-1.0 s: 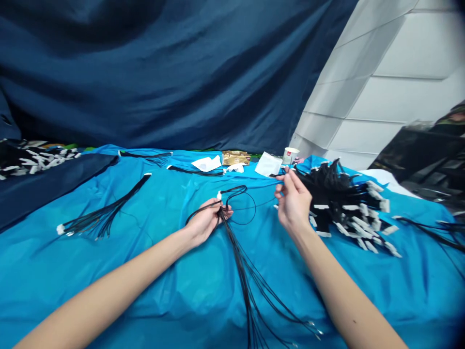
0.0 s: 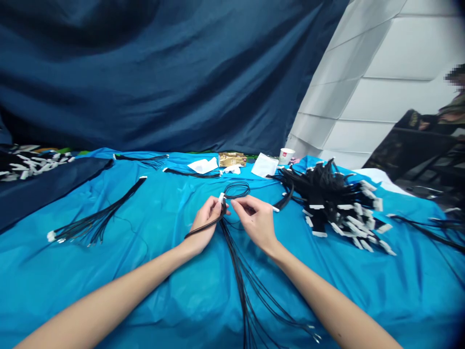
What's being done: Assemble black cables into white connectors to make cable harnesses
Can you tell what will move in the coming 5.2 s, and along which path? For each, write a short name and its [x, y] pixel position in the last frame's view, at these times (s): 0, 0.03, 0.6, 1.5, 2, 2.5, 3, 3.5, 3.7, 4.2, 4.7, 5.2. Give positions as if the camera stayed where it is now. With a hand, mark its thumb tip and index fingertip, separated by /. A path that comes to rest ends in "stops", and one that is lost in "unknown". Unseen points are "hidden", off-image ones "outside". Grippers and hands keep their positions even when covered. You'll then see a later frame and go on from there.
black cable bundle with white connector: [222, 218] [222, 218] [222, 218] [211, 205] [212, 204] [220, 213] stops
left hand: [223, 203]/[228, 205] [223, 202]/[228, 205] [226, 204]/[229, 209] [208, 194]/[209, 191] [209, 193]/[212, 192] [217, 202]/[219, 198] [220, 204]/[222, 200] [220, 204]/[223, 200] [221, 205]/[223, 200] [218, 201]/[220, 200] [216, 203]/[219, 202] [224, 204]/[225, 203]
right hand: [233, 201]/[230, 207] [233, 201]/[230, 207] [233, 201]/[228, 206] [235, 214]/[221, 210] [235, 208]/[228, 205] [228, 216]/[224, 215] [228, 217]/[225, 217] [229, 219]/[224, 218] [229, 218]/[223, 218] [233, 203]/[229, 203] [277, 175]/[275, 168] [237, 201]/[234, 203]

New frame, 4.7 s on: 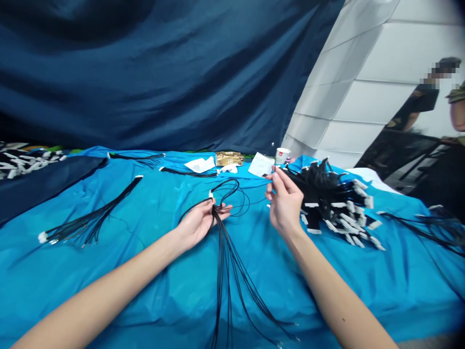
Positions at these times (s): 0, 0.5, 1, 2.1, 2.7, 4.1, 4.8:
right hand: [274, 174]/[272, 167] [235, 200]/[232, 202] [234, 202]/[231, 202] [233, 205]/[227, 196] [226, 220]/[217, 222] [269, 177]/[271, 173] [233, 201]/[231, 206]

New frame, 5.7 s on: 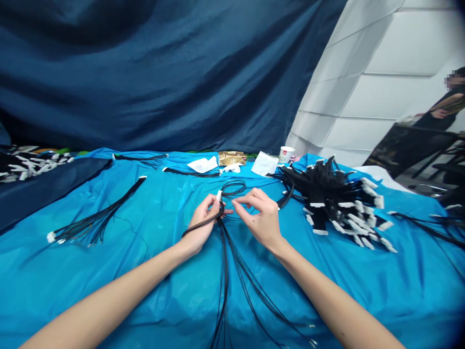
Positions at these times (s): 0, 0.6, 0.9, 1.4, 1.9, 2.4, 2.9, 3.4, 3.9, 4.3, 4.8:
left hand: [224, 200]/[225, 205] [226, 203]/[228, 205] [213, 200]/[215, 195] [218, 207]/[220, 203] unknown
right hand: [235, 201]/[234, 204] [234, 202]/[232, 205] [229, 218]/[221, 213] [226, 223]/[222, 223] [226, 225]/[222, 227] [225, 216]/[221, 216] [266, 179]/[261, 170] [236, 203]/[235, 204] [238, 201]/[236, 202] stops

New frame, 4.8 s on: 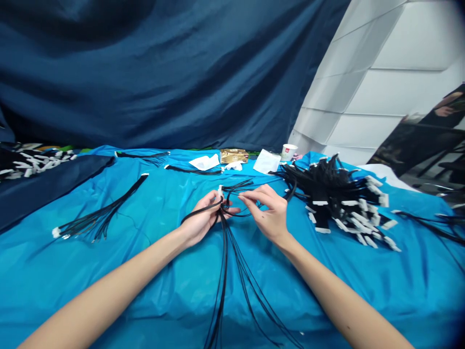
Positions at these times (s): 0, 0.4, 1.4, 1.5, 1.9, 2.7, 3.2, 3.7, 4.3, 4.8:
left hand: [226, 199]/[226, 200] [231, 204]/[233, 205] [224, 208]/[222, 202] [223, 208]/[223, 201] [221, 205]/[222, 201] [222, 196]/[223, 202] [221, 195]/[225, 200] [222, 195]/[225, 199] [228, 199]/[229, 205] [224, 198]/[224, 200]
right hand: [243, 197]/[239, 198] [239, 204]/[233, 201] [227, 224]/[222, 226] [227, 222]/[220, 222] [255, 184]/[253, 180] [238, 199]/[239, 207] [238, 199]/[239, 205] [236, 199]/[237, 207] [236, 201]/[234, 205] [239, 199]/[234, 196]

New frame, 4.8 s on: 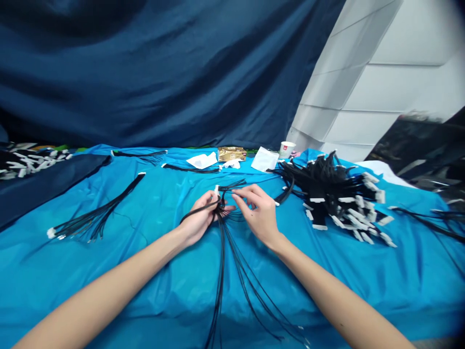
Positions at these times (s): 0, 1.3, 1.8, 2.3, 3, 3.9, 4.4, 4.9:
left hand: [220, 196]/[221, 198] [215, 201]/[216, 195] [217, 207]/[218, 199] [219, 206]/[221, 199] [219, 205]/[224, 201] [217, 197]/[220, 195] [218, 196]/[220, 196] [223, 200]/[225, 199]
right hand: [235, 197]/[230, 194] [225, 216]/[219, 215] [222, 220]/[219, 217] [222, 217]/[218, 215] [228, 201]/[225, 199] [240, 196]/[238, 197] [241, 194]/[240, 197] [236, 198]/[232, 199]

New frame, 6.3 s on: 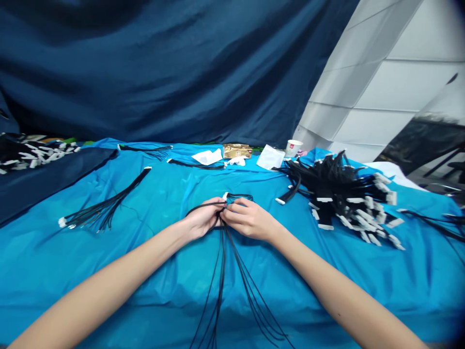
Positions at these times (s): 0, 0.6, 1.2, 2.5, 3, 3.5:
black cable bundle with white connector: [222, 216] [223, 211] [224, 210] [226, 208] [212, 193] [212, 194]
left hand: [226, 207]/[226, 203] [224, 202]/[227, 197] [227, 192]/[225, 197] [230, 191]/[229, 196] [208, 180]/[210, 178] [209, 181]/[213, 179]
right hand: [226, 220]/[228, 223] [240, 193]/[236, 195] [240, 193]/[237, 198] [239, 195]/[235, 195] [242, 197]/[241, 194] [244, 195]/[243, 194]

